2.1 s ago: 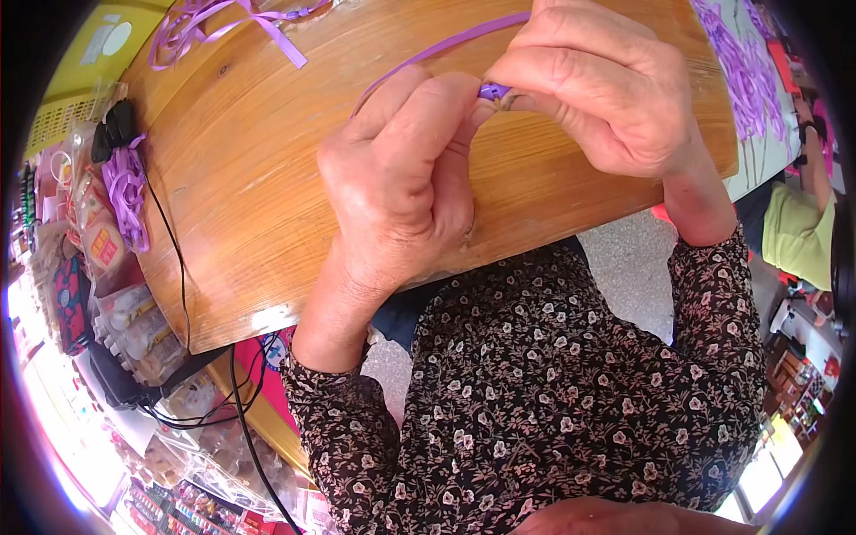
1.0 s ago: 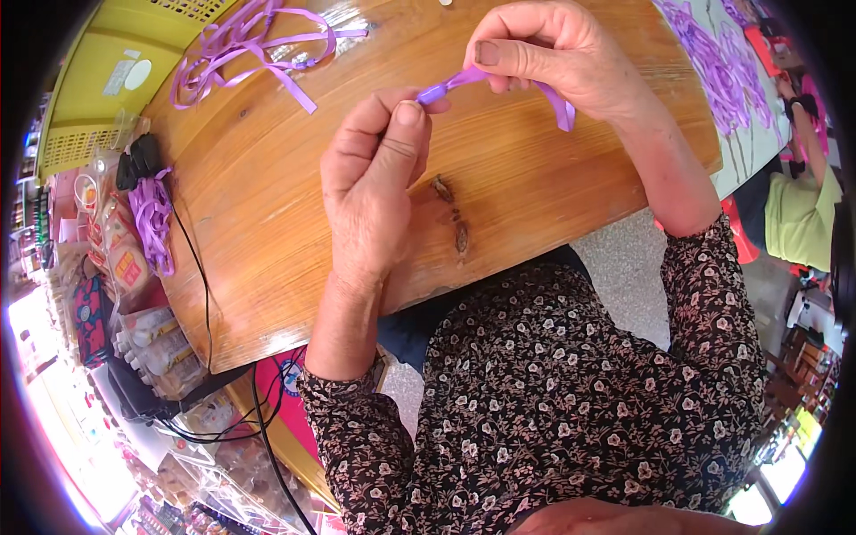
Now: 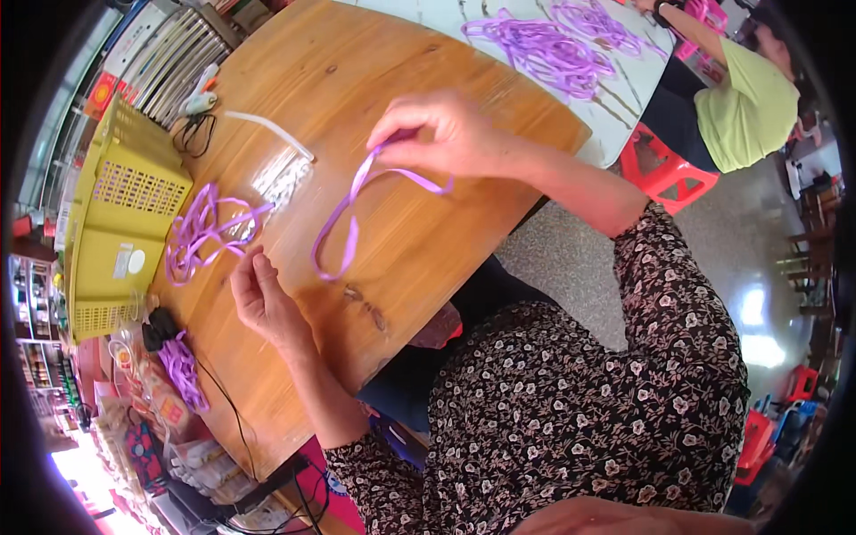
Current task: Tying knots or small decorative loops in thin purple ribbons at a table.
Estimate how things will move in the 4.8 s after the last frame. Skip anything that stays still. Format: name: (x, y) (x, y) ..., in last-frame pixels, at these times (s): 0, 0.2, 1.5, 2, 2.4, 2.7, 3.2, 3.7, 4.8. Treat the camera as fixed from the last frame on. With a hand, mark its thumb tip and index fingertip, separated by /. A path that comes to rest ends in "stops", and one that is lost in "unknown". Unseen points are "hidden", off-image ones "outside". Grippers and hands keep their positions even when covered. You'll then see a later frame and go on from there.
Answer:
thin purple ribbon: (358, 181) (450, 84) hidden hidden hidden hidden hidden hidden hidden
thin purple ribbon: hidden hidden hidden (207, 212) (212, 224) (189, 228) (244, 228) (264, 181) (309, 225)
left hand: (258, 256)/(262, 249) (276, 253)/(278, 246) (221, 277)/(223, 274) (227, 264)/(231, 260) (230, 259)/(233, 256) (230, 257)/(231, 254) (256, 242)/(240, 233) (305, 233)/(305, 232) (319, 198)/(327, 191)
right hand: (387, 157)/(376, 147) outside (237, 232)/(237, 228) (221, 221)/(220, 216) (197, 202)/(199, 204) (176, 169)/(179, 173) (253, 219)/(231, 220) (302, 118)/(269, 117) (325, 168)/(303, 167)

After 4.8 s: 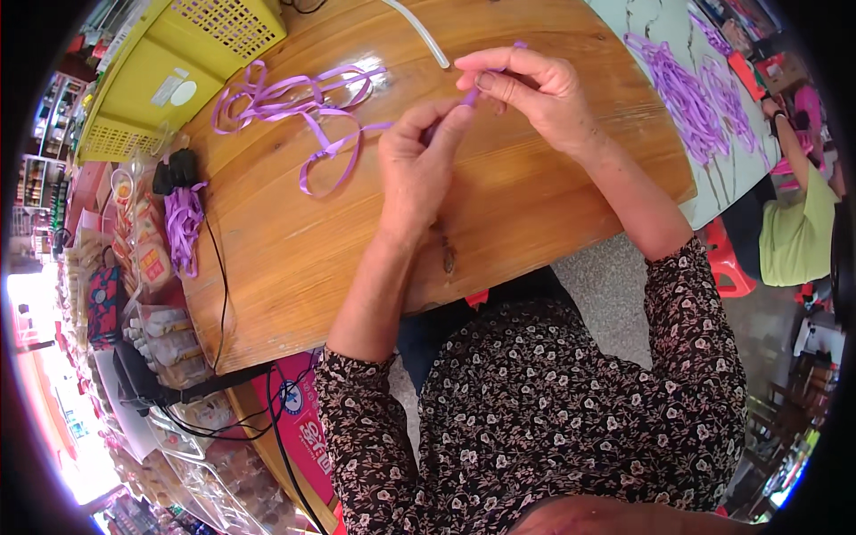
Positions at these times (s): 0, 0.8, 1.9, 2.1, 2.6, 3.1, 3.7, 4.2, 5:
thin purple ribbon: (431, 127) (419, 138) (442, 114) (445, 115) (447, 134) (447, 119) (454, 116) (455, 119) (467, 114)
left hand: (457, 106)/(465, 104) (412, 102)/(409, 102) (441, 119)/(446, 119) (440, 119)/(447, 120) (451, 125)/(452, 126) (449, 119)/(451, 124) (456, 121)/(451, 120) (449, 122)/(449, 119) (454, 128)/(451, 122)
right hand: (484, 81)/(461, 67) (476, 126)/(464, 123) (462, 124)/(445, 100) (463, 129)/(444, 111) (477, 132)/(454, 117) (467, 123)/(456, 107) (470, 111)/(459, 113) (476, 121)/(467, 110) (497, 108)/(484, 105)

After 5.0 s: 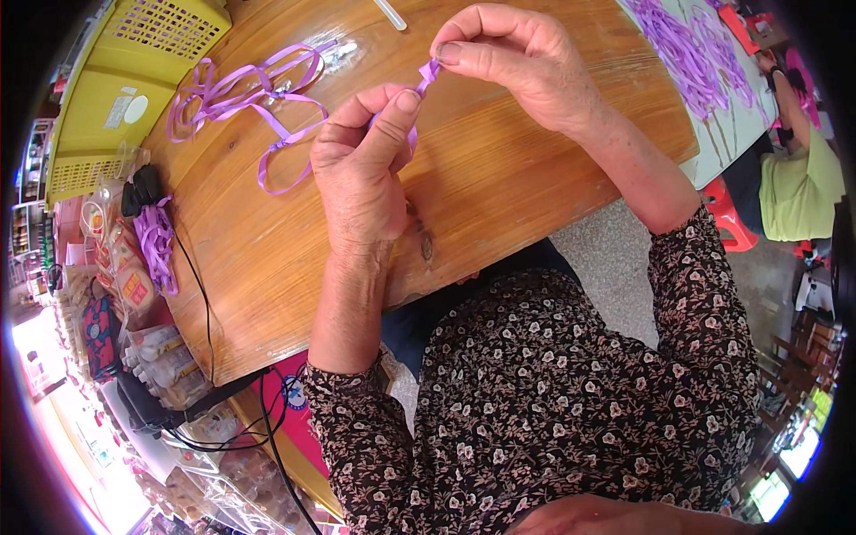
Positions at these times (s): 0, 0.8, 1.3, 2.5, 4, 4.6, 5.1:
thin purple ribbon: (425, 80) (415, 82) (420, 82) (425, 84) (399, 99) (399, 45) (355, 114)
left hand: (411, 98)/(408, 92) (405, 99)/(402, 94) (419, 97)/(414, 84) (410, 100)/(406, 90) (385, 95)/(382, 95) (399, 80)/(424, 89) (144, 147)/(172, 110)
right hand: (461, 68)/(444, 66) (466, 63)/(461, 58) (443, 77)/(432, 57) (447, 70)/(432, 42) (459, 74)/(462, 67) outside (447, 125)/(424, 117)

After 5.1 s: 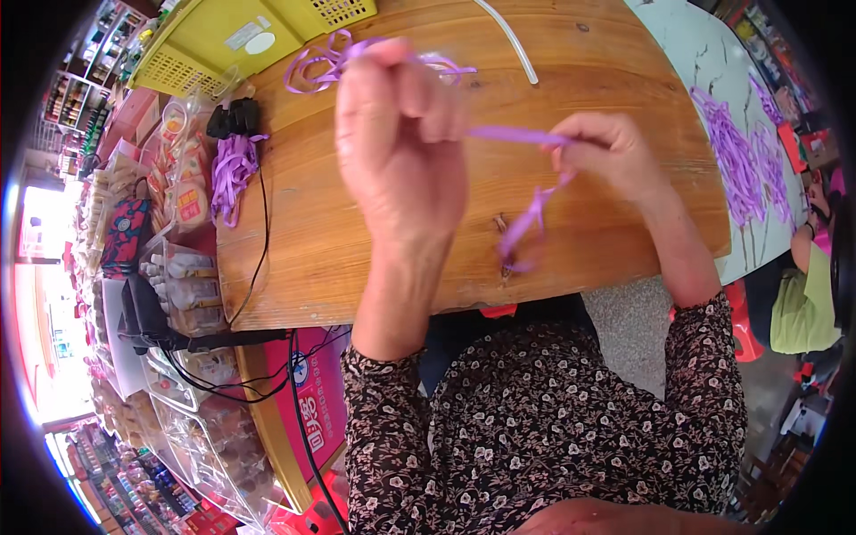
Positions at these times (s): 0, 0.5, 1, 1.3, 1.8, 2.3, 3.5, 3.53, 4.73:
thin purple ribbon: (519, 136) (501, 137) (505, 144) (554, 120) (453, 140) (520, 112) (508, 126) (509, 125) (447, 146)
left hand: (363, 65)/(411, 54) (319, 145)/(340, 140) (430, 134)/(427, 129) (534, 118)/(541, 119) (533, 118)/(534, 86) (495, 113)/(497, 111) (539, 120)/(540, 118) (540, 120)/(543, 117) (542, 115)/(542, 108)
right hand: (560, 172)/(543, 160) (564, 141)/(551, 124) (553, 150)/(546, 141) (563, 123)/(561, 111) (545, 135)/(544, 126) (555, 125)/(556, 119) (560, 125)/(552, 107) (560, 127)/(552, 109) (560, 118)/(544, 97)

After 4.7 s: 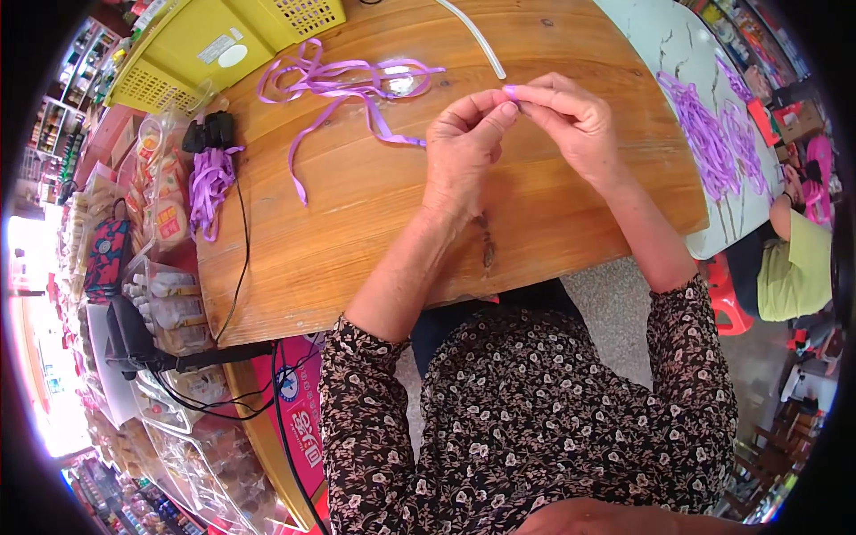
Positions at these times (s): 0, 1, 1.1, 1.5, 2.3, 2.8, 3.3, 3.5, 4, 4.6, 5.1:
left hand: (511, 105)/(510, 99) (497, 112)/(496, 115) (497, 115)/(496, 118) (512, 125)/(508, 123) (519, 116)/(516, 114) (519, 117)/(518, 111) (507, 106)/(511, 110) (503, 105)/(508, 110) (523, 116)/(524, 117) (519, 118)/(519, 119) (512, 117)/(512, 119)
right hand: (528, 107)/(511, 87) (522, 123)/(504, 104) (524, 126)/(505, 106) (528, 125)/(522, 106) (530, 106)/(522, 108) (537, 107)/(525, 104) (530, 109)/(526, 98) (531, 116)/(528, 103) (541, 114)/(543, 107) (547, 116)/(543, 98) (552, 107)/(550, 105)

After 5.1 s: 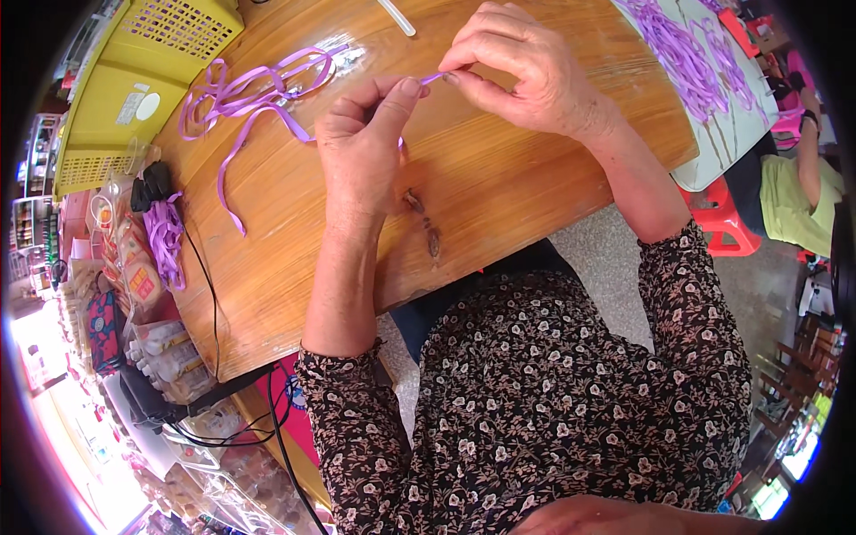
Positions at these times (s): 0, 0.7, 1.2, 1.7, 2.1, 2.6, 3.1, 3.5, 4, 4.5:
thin purple ribbon: (316, 139) (309, 138) (420, 89) (354, 68) (359, 130) (386, 129) (411, 108) (419, 128) (465, 122) (485, 78)
left hand: (411, 85)/(416, 85) (404, 87)/(412, 88) (424, 96)/(420, 98) (335, 103)/(340, 88) (355, 104)/(385, 114) (376, 128)/(386, 142) (313, 158)/(320, 162) (243, 218)/(247, 217) (179, 270)/(185, 265) (165, 248)/(169, 228)
right hand: (455, 58)/(448, 57) (445, 78)/(438, 69) (517, 3)/outside outside (394, 126)/(364, 89) (404, 137)/(408, 119) (516, 82)/(521, 76) (587, 100)/(587, 95) (676, 99)/(669, 89) (713, 74)/(704, 61)

